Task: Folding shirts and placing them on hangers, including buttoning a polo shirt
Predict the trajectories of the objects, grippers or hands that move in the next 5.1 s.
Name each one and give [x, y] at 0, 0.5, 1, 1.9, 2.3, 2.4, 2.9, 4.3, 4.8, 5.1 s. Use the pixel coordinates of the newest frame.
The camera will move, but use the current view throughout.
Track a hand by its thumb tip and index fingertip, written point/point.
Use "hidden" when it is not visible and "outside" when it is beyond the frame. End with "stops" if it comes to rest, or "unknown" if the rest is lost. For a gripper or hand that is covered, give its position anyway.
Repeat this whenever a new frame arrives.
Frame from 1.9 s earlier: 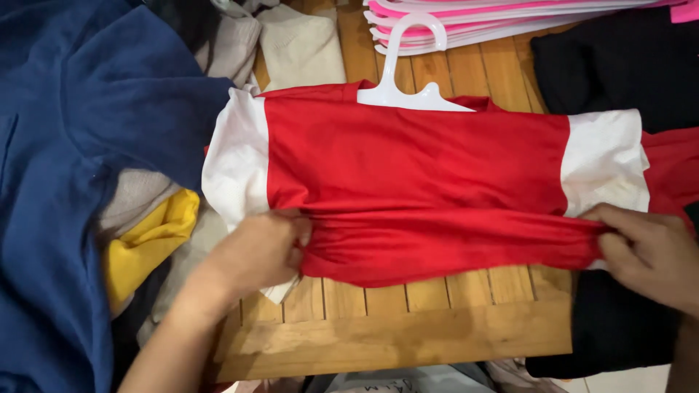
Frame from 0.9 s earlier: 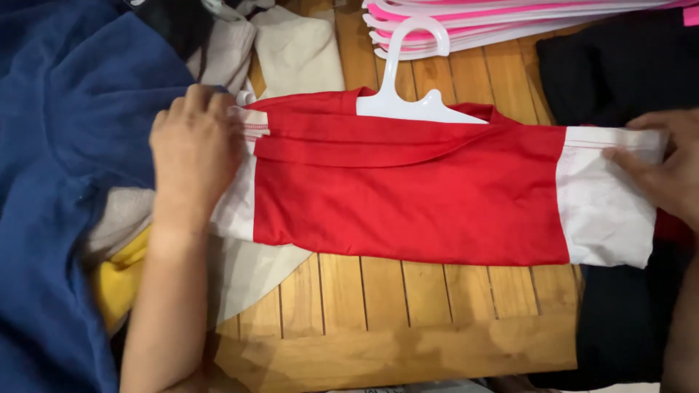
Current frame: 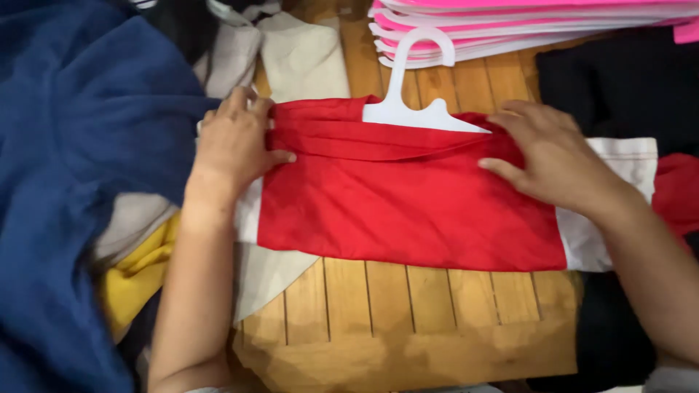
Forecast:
red T-shirt with white side panels: [413, 194] [405, 213] [400, 186] [388, 194] [376, 201] [377, 201] [373, 212] [426, 197] [434, 195] [431, 193]
white plastic hanger: [410, 112] [410, 112] [410, 112] [410, 112] [410, 112] [410, 112] [410, 112] [410, 112] [439, 114] [430, 114]
left hand: [294, 162]/[265, 110] [299, 192]/[297, 169] [247, 142]/[246, 142] [228, 150]/[200, 132] [57, 130]/[36, 137] [51, 114]/[26, 131] [231, 95]/[209, 70] [312, 122]/[286, 95] [285, 101]/[269, 91] [267, 116]/[268, 96]
right hand: [485, 163]/[490, 116] [324, 188]/[298, 129] [338, 271]/[296, 253] [299, 89]/[312, 81] [305, 78]/[308, 74] [303, 83]/[308, 78] [259, 131]/[225, 54] [500, 131]/[493, 115] [520, 157]/[516, 124] [524, 156]/[534, 118]

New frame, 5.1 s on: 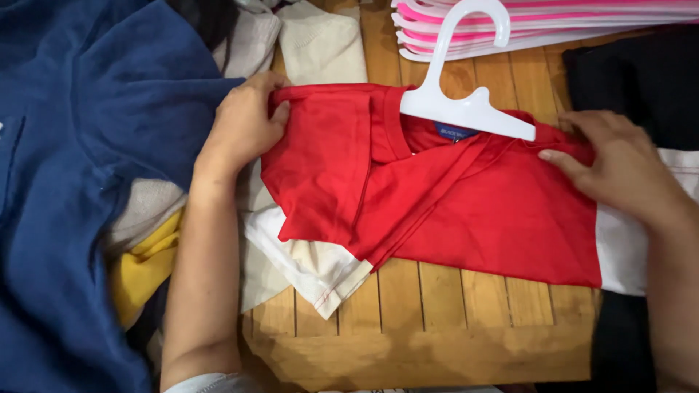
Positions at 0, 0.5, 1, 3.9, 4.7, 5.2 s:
red T-shirt with white side panels: [448, 191] [448, 190] [443, 179] outside outside outside
white plastic hanger: [457, 109] [460, 105] [438, 87] outside stops
left hand: [284, 106]/[285, 86] [312, 100]/[294, 86] [301, 84]/[265, 75] [698, 256]/outside outside outside
right hand: [547, 156]/[560, 117] [552, 170]/[569, 166] [577, 165]/[580, 154] outside outside outside

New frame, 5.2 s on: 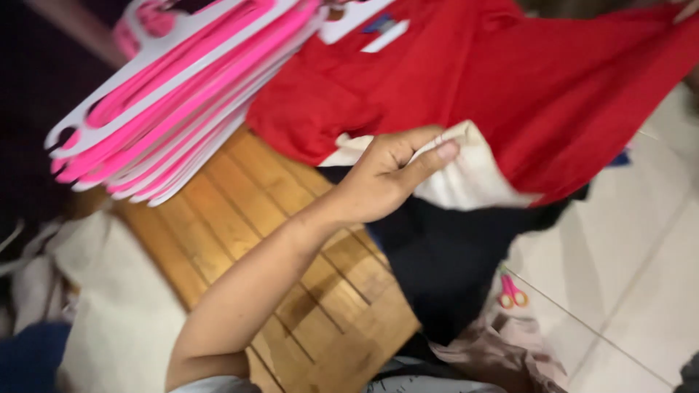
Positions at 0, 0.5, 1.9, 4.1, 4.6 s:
red T-shirt with white side panels: [481, 98] [479, 149] [443, 136] [438, 135] [439, 132]
left hand: [449, 152]/[472, 131] [550, 276]/[517, 266] [336, 74]/[326, 62] unknown
right hand: [637, 31]/[640, 16] outside/[677, 192] [497, 317]/[507, 328] outside unknown

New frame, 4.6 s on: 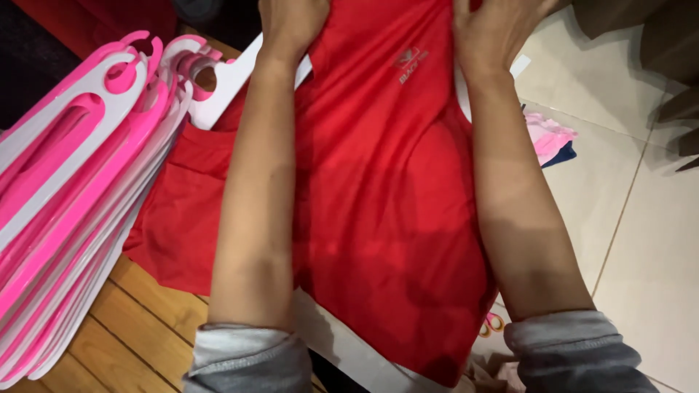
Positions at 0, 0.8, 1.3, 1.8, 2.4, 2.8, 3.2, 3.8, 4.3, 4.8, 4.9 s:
red T-shirt with white side panels: [363, 203] [363, 194] [359, 220] [356, 232] [350, 217] [356, 214] [358, 216] [364, 202] [364, 197] stops

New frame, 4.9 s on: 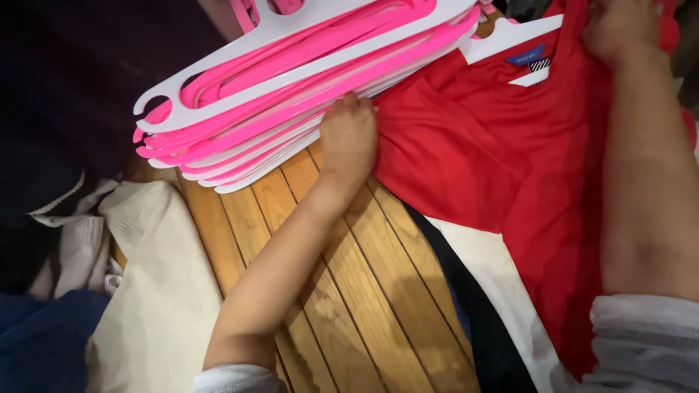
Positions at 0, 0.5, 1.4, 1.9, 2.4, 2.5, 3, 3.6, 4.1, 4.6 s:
red T-shirt with white side panels: [541, 186] [538, 183] [561, 180] [572, 190] [576, 196] [577, 197] [571, 210] [554, 208] [572, 208] [578, 196]
left hand: [373, 108]/[364, 110] [356, 113]/[343, 117] [455, 164]/[474, 149] [488, 306]/[523, 250] [509, 318]/[537, 318] [510, 320]/[552, 318] [472, 218]/[484, 193] [388, 147]/[379, 137] [409, 113]/[401, 104] [464, 109]/[446, 96]
right hand: [604, 12]/[599, 11] [583, 32]/[578, 18] [536, 88]/[544, 66] [625, 180]/[652, 140] outside outside [526, 219]/[533, 195] [470, 159]/[492, 150] [496, 158]/[516, 127] [479, 129]/[513, 101]

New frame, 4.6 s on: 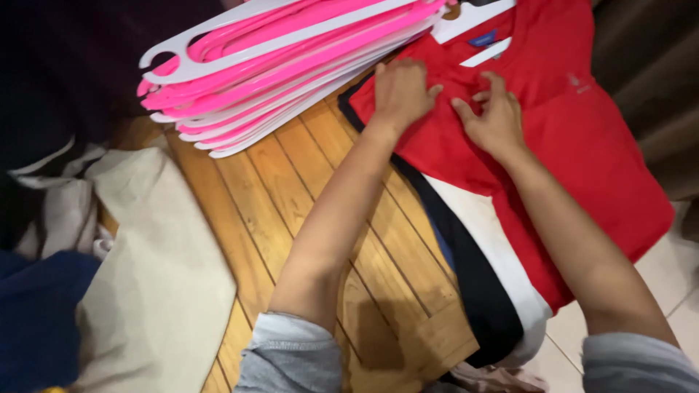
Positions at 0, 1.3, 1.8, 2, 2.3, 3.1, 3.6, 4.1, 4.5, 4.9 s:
red T-shirt with white side panels: [535, 153] [513, 156] [513, 156] [513, 156] [513, 156] hidden hidden hidden hidden hidden
blue polo shirt with clover logo: [38, 322] [38, 322] [38, 322] [38, 322] [38, 322] [38, 322] outside outside outside outside
left hand: [440, 85]/[423, 75] [392, 159]/[409, 122] [339, 160]/[345, 124] [273, 177]/[269, 134] [85, 258]/[40, 215] outside outside outside outside outside
right hand: [453, 102]/[479, 79] [483, 287]/[495, 251] [457, 269]/[476, 222] [379, 249]/[375, 208] [161, 268]/[131, 243] outside outside outside outside outside

